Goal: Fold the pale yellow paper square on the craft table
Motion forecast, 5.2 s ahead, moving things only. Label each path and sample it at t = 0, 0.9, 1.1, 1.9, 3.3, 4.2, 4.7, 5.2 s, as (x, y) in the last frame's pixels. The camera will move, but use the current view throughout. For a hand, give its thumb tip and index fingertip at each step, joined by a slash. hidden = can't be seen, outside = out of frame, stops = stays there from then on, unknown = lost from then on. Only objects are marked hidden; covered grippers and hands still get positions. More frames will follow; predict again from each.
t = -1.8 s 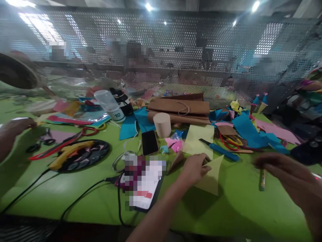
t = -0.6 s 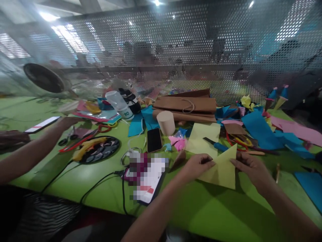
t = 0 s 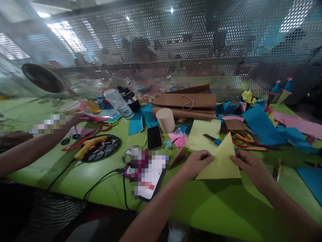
pale yellow paper square: (222, 163) (222, 164) (222, 161) (231, 183) (229, 201) (225, 184) stops
left hand: (216, 158)/(211, 163) (215, 158)/(211, 163) (214, 156)/(213, 154) (211, 178)/(213, 175) outside/(221, 208) (205, 188)/(210, 179) (207, 186)/(209, 178) (205, 185)/(209, 178)
right hand: (229, 156)/(231, 162) (229, 156)/(233, 163) (231, 155)/(234, 162) (249, 179)/(253, 185) (260, 210)/(243, 204) (249, 197)/(236, 186) (251, 200)/(237, 187) (248, 200)/(236, 185)

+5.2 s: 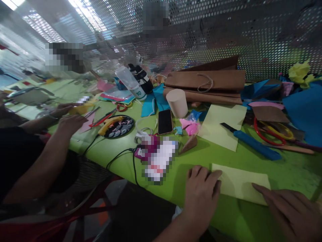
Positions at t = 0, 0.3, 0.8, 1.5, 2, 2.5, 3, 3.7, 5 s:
pale yellow paper square: (240, 184) (239, 184) (240, 184) (241, 182) (240, 184) (241, 186) (235, 183) (237, 192) (252, 215)
left hand: (216, 180)/(222, 174) (214, 180)/(221, 174) (220, 189)/(234, 182) (235, 220)/(243, 197) (225, 220)/(232, 193) (225, 221)/(232, 195) (217, 231)/(223, 201) (223, 220)/(229, 189) (216, 211)/(238, 211)
right hand: (268, 206)/(255, 187) (268, 203)/(254, 186) (266, 200)/(254, 185) (259, 222)/(250, 198) (265, 233)/(259, 205) unknown

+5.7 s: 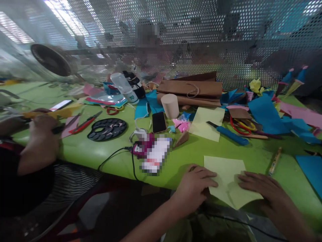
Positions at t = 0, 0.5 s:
pale yellow paper square: (229, 181) (230, 171)
left hand: (208, 188)/(218, 187) (207, 172)/(208, 166)
right hand: (258, 194)/(239, 185) (244, 179)/(246, 175)

